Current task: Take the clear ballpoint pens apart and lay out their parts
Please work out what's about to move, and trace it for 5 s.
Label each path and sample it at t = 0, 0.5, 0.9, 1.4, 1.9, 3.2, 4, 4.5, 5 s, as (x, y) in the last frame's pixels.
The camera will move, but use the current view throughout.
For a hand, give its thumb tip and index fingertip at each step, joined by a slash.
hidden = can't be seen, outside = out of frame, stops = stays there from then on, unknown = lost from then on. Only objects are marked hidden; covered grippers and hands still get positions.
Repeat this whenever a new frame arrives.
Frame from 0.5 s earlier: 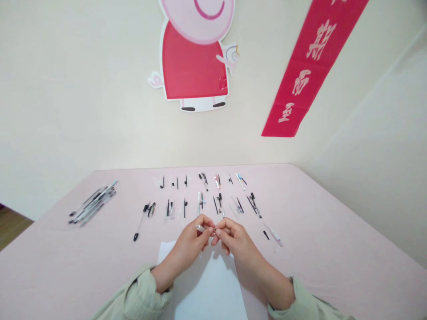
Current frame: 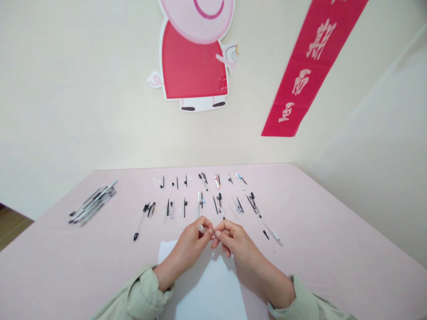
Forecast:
black ink refill: (221, 240) (223, 242) (227, 247) stops

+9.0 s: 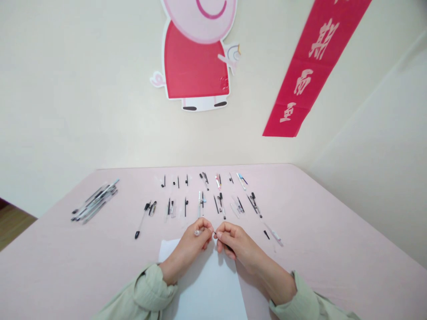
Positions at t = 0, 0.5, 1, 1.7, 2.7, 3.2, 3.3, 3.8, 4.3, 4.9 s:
black ink refill: (225, 245) (222, 246) (266, 233) (273, 236) stops
short clear pen section: (197, 232) (199, 231) (201, 231) (213, 240) (226, 224) (282, 241) (282, 242) hidden hidden (278, 241)
left hand: (214, 226)/(210, 231) (213, 226)/(210, 235) (218, 231)/(218, 236) (217, 232)/(220, 234) (224, 248)/(229, 238) (230, 249)/(229, 245) (232, 251)/(231, 247) (262, 237)/(264, 230) (265, 237)/(269, 233) (247, 232)/(252, 229)
right hand: (215, 232)/(218, 239) (214, 236)/(216, 239) (268, 224)/(265, 227) (216, 246)/(215, 243) (229, 228)/(228, 230) (280, 235)/(282, 242) (282, 239)/(285, 245) (279, 238)/(281, 243) (276, 246)/(274, 235) (287, 238)/(284, 228)

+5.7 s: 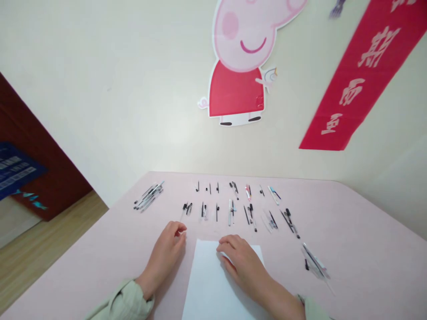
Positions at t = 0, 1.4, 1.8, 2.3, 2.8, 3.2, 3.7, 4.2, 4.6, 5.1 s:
clear ballpoint pen with refill: hidden (152, 201) (230, 227) (232, 233) (231, 233) (233, 242) (232, 241) (226, 252) (224, 238) (222, 235)
clear pen cap: hidden hidden (246, 224) (246, 230) (246, 231) (246, 236) (245, 236) (239, 243) (239, 236) (238, 235)
left hand: (185, 233)/(187, 231) (155, 203)/(153, 204) (223, 232)/(223, 231) (225, 236)/(225, 242) (226, 237)/(224, 246) (228, 250)/(219, 252) (227, 246)/(220, 260) (230, 253)/(223, 260) (224, 230)/(217, 257) (223, 232)/(219, 237)
right hand: (226, 257)/(218, 256) (228, 262)/(216, 254) (244, 224)/(237, 225) (250, 225)/(244, 229) (251, 224)/(243, 228) (250, 226)/(244, 233) (250, 225)/(244, 232) (243, 233)/(237, 240) (244, 231)/(236, 233) (245, 232)/(237, 232)

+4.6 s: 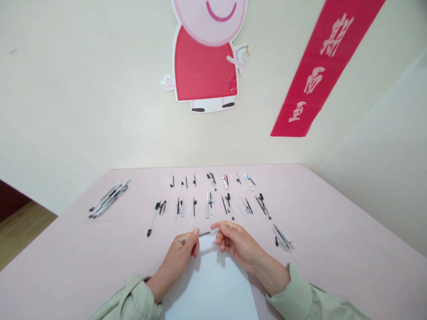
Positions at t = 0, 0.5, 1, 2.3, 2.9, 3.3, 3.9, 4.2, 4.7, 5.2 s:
clear ballpoint pen with refill: (200, 236) (197, 233) (200, 226) (191, 226) (191, 226) (194, 228) (195, 229) (196, 231) (189, 225) (183, 224)
clear pen cap: (216, 230) (215, 229) (217, 228) (213, 237) (210, 238) (214, 238) (211, 241) (210, 243) (209, 240) (215, 233)
left hand: (199, 228)/(193, 256) (198, 229)/(195, 235) (197, 227)/(198, 221) (196, 225)/(198, 227) (194, 223)/(197, 225) (196, 225)/(197, 226) (199, 227)/(201, 229) (199, 227)/(201, 228) (196, 225)/(193, 225) (191, 222)/(190, 223)
right hand: (220, 225)/(213, 227) (221, 225)/(213, 226) (220, 228)/(214, 225) (213, 243)/(211, 241) (213, 233)/(210, 242) (208, 240)/(214, 240) (208, 243)/(213, 240) (209, 240)/(206, 245) (211, 238)/(208, 241) (216, 229)/(211, 233)

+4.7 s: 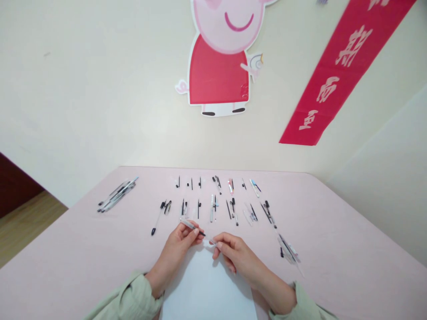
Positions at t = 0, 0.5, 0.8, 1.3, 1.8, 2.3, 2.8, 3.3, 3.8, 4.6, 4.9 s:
clear ballpoint pen with refill: (194, 228) (188, 226) (190, 236) (198, 246) (195, 245) (195, 246) (196, 247) (198, 248) (207, 251) (232, 255) (229, 250)
clear pen cap: (213, 244) (219, 238) (213, 244) (218, 241) (219, 236) (219, 235) (229, 233) (270, 249) (265, 248) hidden hidden
left hand: (201, 228)/(198, 228) (197, 224)/(195, 225) (204, 232)/(204, 235) (211, 239)/(212, 244) (207, 237)/(210, 239) (205, 238)/(209, 237) (205, 240)/(209, 236) (208, 241)/(212, 238) (218, 243)/(224, 245) (244, 240)/(249, 246) (241, 241)/(245, 244)
right hand: (216, 242)/(212, 246) (221, 234)/(215, 237) (216, 245)/(210, 243) (219, 236)/(212, 239) (228, 227)/(216, 231) (225, 229)/(219, 229) (239, 230)/(230, 225) (273, 256)/(265, 249) (272, 265)/(264, 264) (254, 252)/(250, 253) (258, 246)/(256, 248)

